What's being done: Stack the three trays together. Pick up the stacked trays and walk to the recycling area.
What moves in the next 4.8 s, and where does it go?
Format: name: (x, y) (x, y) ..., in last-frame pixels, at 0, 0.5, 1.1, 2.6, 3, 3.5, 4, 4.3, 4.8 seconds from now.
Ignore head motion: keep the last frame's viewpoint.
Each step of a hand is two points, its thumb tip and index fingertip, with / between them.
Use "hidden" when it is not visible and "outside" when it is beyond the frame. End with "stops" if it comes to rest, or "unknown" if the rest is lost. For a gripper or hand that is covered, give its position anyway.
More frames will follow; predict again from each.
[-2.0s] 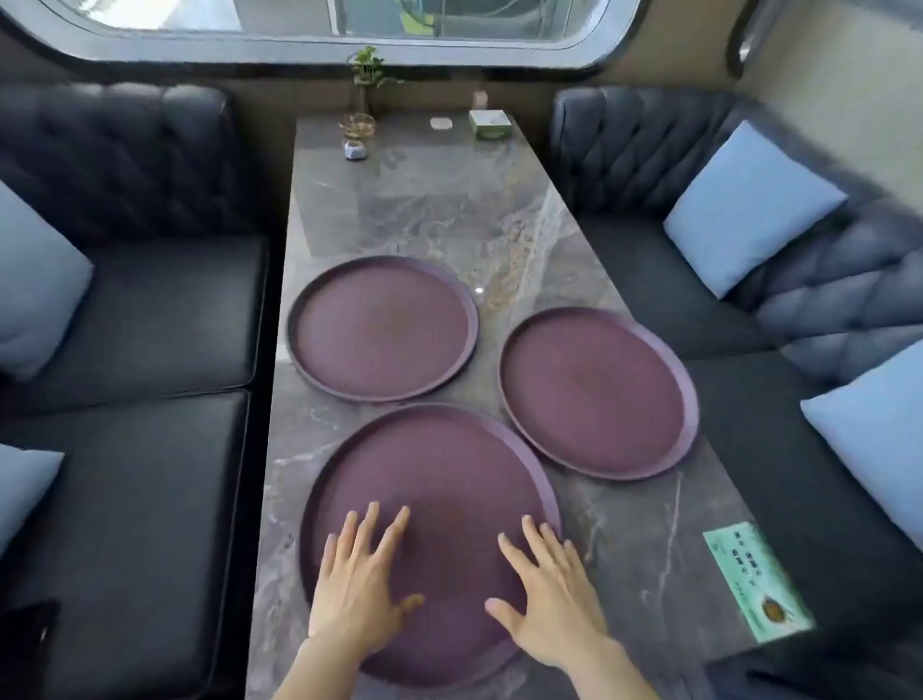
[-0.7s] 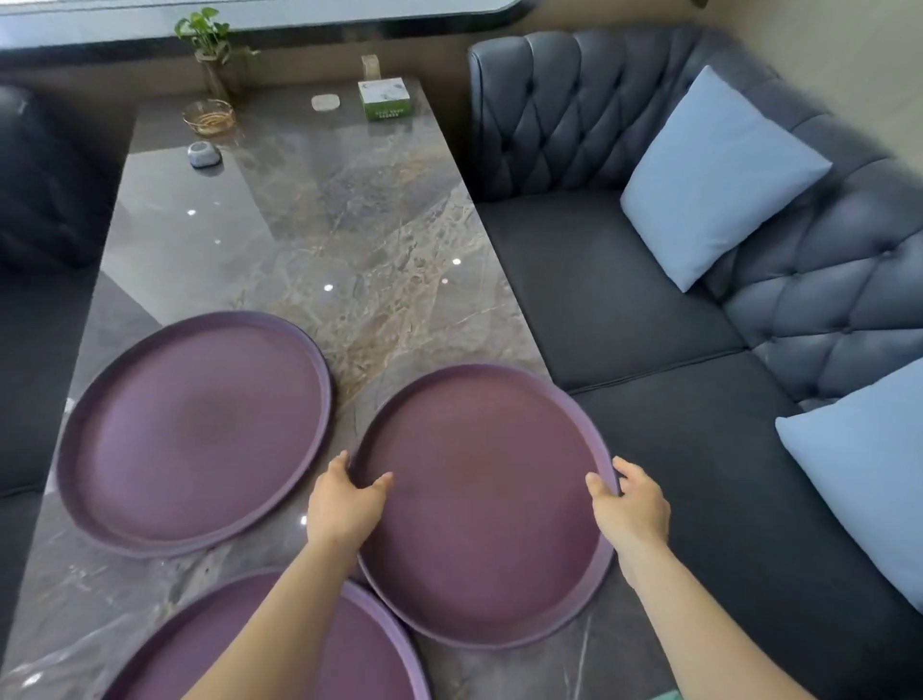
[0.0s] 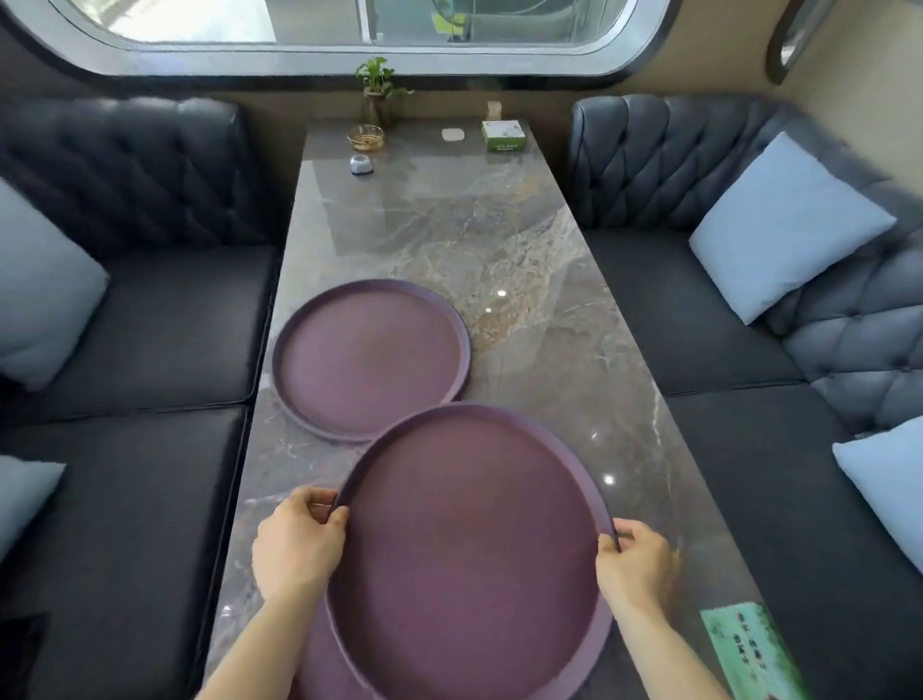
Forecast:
round purple tray: (470, 560) (437, 606) (442, 607) (451, 607) (451, 607) hidden hidden hidden hidden
round purple tray: (371, 358) (371, 358) (371, 358) (374, 368) (400, 445) (428, 585) (427, 607) (425, 613) (424, 616)
left hand: (340, 508)/(336, 498) (284, 598)/(288, 567) (278, 593)/(287, 568) (290, 353)/(273, 368) (248, 399)/(244, 395) (289, 567)/(287, 554) (286, 585)/(286, 568) stops
right hand: (606, 540)/(607, 528) (568, 608)/(562, 590) (571, 613)/(566, 586) (438, 312)/(480, 309) (528, 389)/(530, 397) (566, 578)/(568, 561) (568, 597)/(571, 580) (568, 604)/(574, 578) (568, 605)/(571, 590)

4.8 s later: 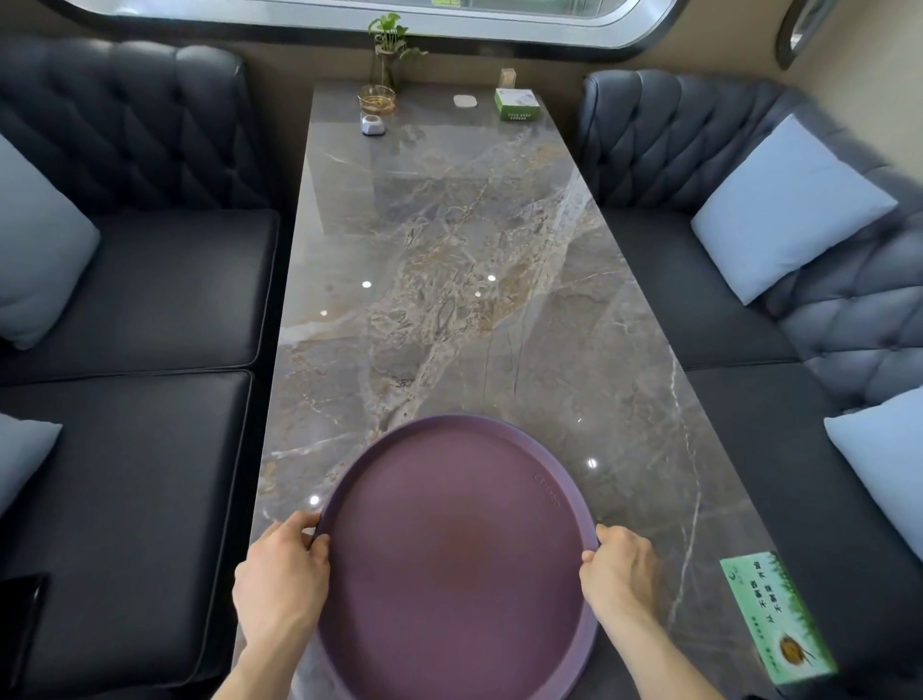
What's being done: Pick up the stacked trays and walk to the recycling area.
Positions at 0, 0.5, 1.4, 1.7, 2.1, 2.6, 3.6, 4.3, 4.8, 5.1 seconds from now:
round purple tray: (457, 563) (457, 566) (457, 565) (459, 565) (460, 474) (562, 151) hidden hidden hidden hidden
left hand: (317, 533)/(319, 517) (320, 535)/(319, 527) (327, 534)/(307, 527) (332, 538)/(312, 551) (296, 426)/(287, 423) (237, 67)/outside unknown
right hand: (602, 550)/(603, 537) (602, 554)/(601, 539) (599, 555)/(601, 528) (594, 553)/(601, 512) (625, 438)/(625, 393) (912, 112)/outside unknown

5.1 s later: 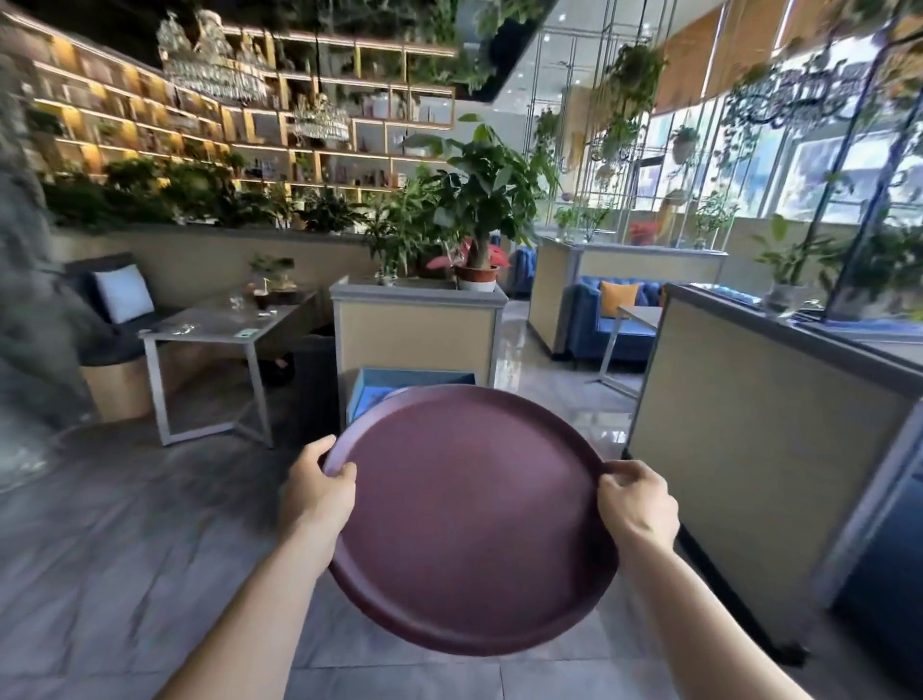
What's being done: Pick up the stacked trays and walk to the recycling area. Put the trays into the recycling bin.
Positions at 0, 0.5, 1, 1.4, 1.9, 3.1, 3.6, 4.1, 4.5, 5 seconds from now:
round purple tray: (472, 515) (434, 427) (411, 376) (419, 367) (426, 389) (423, 403) stops
left hand: (349, 464)/(335, 437) (347, 399)/(340, 379) (351, 359)/(347, 346) (372, 352)/(363, 343) (385, 386)/(381, 386) (385, 400)/(380, 400) stops
right hand: (611, 482)/(605, 466) (525, 406)/(524, 400) (477, 363)/(478, 361) (472, 358)/(474, 361) (469, 377)/(471, 381) (467, 399)/(464, 400) stops

